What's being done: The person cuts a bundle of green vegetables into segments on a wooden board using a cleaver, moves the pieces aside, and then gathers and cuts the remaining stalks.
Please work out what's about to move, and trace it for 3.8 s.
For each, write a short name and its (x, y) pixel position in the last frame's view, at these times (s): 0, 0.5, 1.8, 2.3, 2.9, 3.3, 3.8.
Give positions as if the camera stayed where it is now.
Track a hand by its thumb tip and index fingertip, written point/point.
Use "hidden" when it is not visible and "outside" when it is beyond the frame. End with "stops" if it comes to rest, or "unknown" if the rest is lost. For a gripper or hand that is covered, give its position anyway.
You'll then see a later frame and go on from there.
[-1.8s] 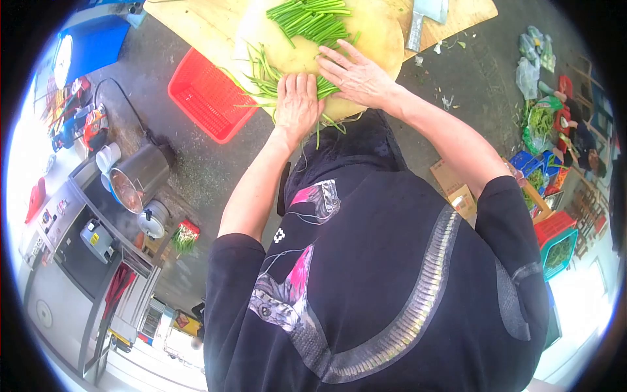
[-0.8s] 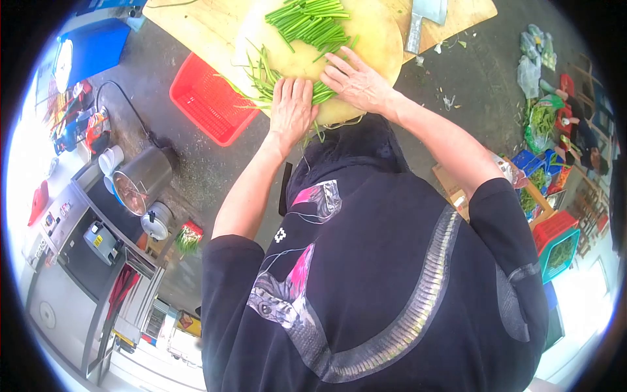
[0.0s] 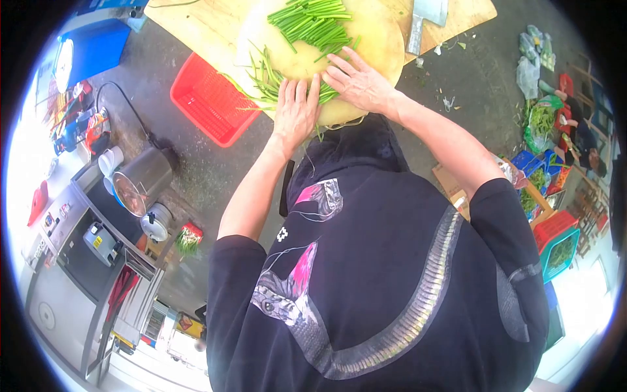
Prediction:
steel cleaver: (427, 12) (427, 12) (427, 12) (427, 12) (437, 8) (444, 81) (329, 100)
right hand: (338, 96)/(324, 75) (339, 98)/(328, 75) (365, 108)/(365, 61) (415, 57)/(438, 42) (414, 29)/(436, 23) (421, 122)/(436, 109) (347, 147)/(351, 129)

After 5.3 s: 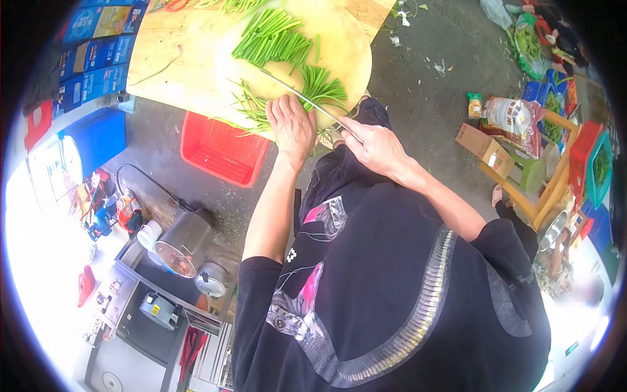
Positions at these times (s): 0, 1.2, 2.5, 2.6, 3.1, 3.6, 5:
steel cleaver: (302, 97) (300, 93) (296, 91) (298, 92) (293, 91) (289, 88) (267, 78)
bunch of green stalks with thin tips: (291, 105) (290, 104) (289, 106) (289, 106) (288, 105) (287, 106) (266, 114)
left hand: (312, 111)/(293, 93) (312, 111)/(293, 94) (313, 112)/(293, 92) (313, 113)/(292, 93) (312, 113)/(291, 93) (314, 115)/(291, 95) (299, 110)/(276, 95)
right hand: (347, 135)/(342, 119) (350, 135)/(345, 119) (344, 129)/(344, 117) (346, 128)/(345, 116) (340, 128)/(341, 117) (338, 121)/(340, 115) (304, 98)/(306, 93)

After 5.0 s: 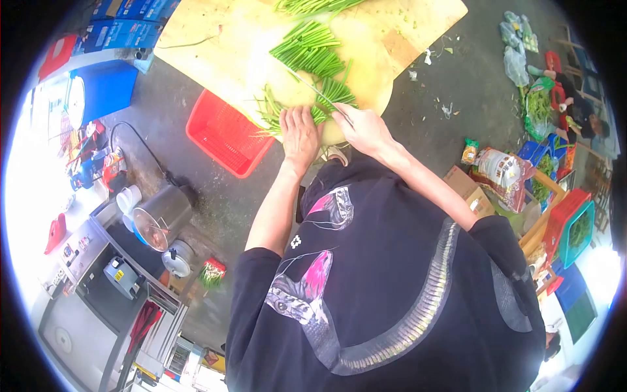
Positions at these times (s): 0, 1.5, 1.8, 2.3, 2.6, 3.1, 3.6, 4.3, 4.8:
steel cleaver: (313, 89) (362, 86) (357, 78) (350, 90) (365, 92) (399, 36) (343, 75) (319, 71) (398, 31)
bunch of green stalks with thin tips: (292, 117) (276, 121) (286, 121) (294, 115) (294, 115) (293, 124) stops
small batch of cut green segments: (336, 94) (327, 81) (321, 72) (315, 78) (312, 77) (312, 77) (308, 77) (293, 70) (305, 66)
left hand: (321, 121)/(306, 101) (308, 120)/(289, 104) (318, 120)/(298, 102) (328, 111)/(308, 96) (327, 111)/(307, 96) (327, 122)/(310, 105) (328, 124)/(310, 107) (328, 115)/(307, 100) (326, 118)/(307, 102)
right hand: (335, 115)/(336, 109) (414, 90)/(410, 83) (407, 85)/(405, 79) (401, 101)/(398, 93) (418, 109)/(412, 99) (434, 73)/(433, 58) (397, 72)/(390, 67) (375, 67)/(366, 61) (444, 64)/(438, 52)

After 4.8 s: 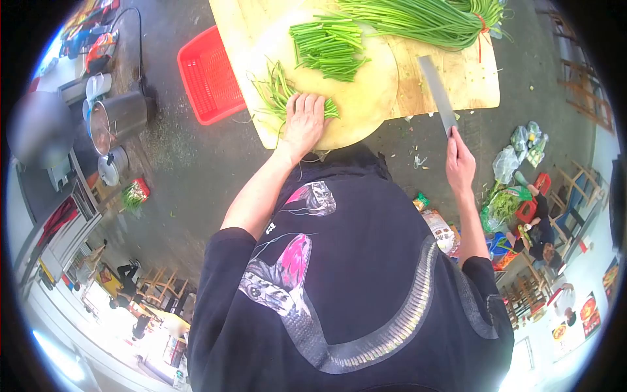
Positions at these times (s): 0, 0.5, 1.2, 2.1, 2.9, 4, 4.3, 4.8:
steel cleaver: (438, 93) (439, 80) (432, 84) (438, 90) stops
bunch of green stalks with thin tips: (297, 104) (297, 102) (307, 101) stops
left hand: (328, 119)/(323, 96) (329, 118)/(323, 95) (337, 119)/(335, 98) (338, 118)/(337, 95) (337, 118)/(333, 93) (323, 124)/(328, 90) (322, 123)/(329, 93) (323, 123)/(330, 96)
right hand: (452, 139)/(454, 127) (419, 103)/(438, 96) (405, 98)/(420, 92) (348, 120)/(349, 112) (344, 117)/(334, 96) (350, 117)/(338, 97) (350, 117)/(339, 98) (343, 123)/(342, 97)

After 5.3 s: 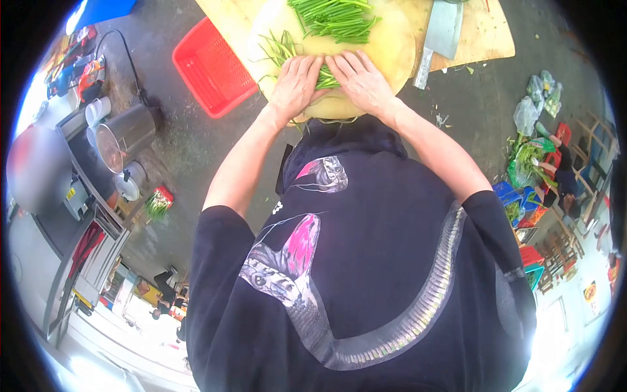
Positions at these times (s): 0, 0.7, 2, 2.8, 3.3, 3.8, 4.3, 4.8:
steel cleaver: (442, 33) (442, 33) (442, 33) (442, 33) (442, 33) (442, 33) (442, 33) (435, 22)
left hand: (327, 91)/(322, 58) (322, 91)/(324, 61) (310, 75)/(310, 66) (305, 71)/(301, 65) (302, 74)/(299, 71) stops
right hand: (342, 85)/(329, 58) (347, 82)/(332, 60) (343, 79)/(328, 56) (340, 77)/(325, 54) (338, 77)/(322, 54) (334, 76)/(320, 52) (330, 85)/(321, 50) (396, 65)/(416, 44)

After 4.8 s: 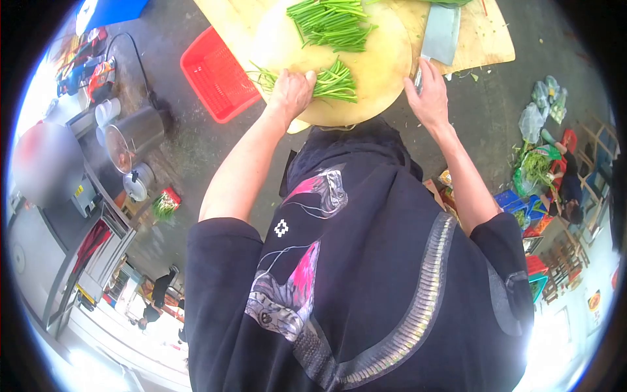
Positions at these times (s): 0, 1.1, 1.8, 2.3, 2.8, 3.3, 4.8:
steel cleaver: (440, 38) (455, 79) (354, 89) (351, 93) (351, 94) (353, 91) (346, 84)
bunch of green stalks with thin tips: (310, 84) (326, 78) (330, 78) stops
left hand: (305, 85)/(303, 82) (327, 87)/(321, 79) (334, 89)/(325, 79) (334, 93)/(324, 74) (333, 92)/(324, 74) stops
right hand: (401, 80)/(421, 58) (433, 113)/(445, 116) (364, 145)/(366, 129) (364, 145)/(363, 131) (364, 144)/(364, 130) (368, 146)/(367, 130) (363, 141)/(364, 134)

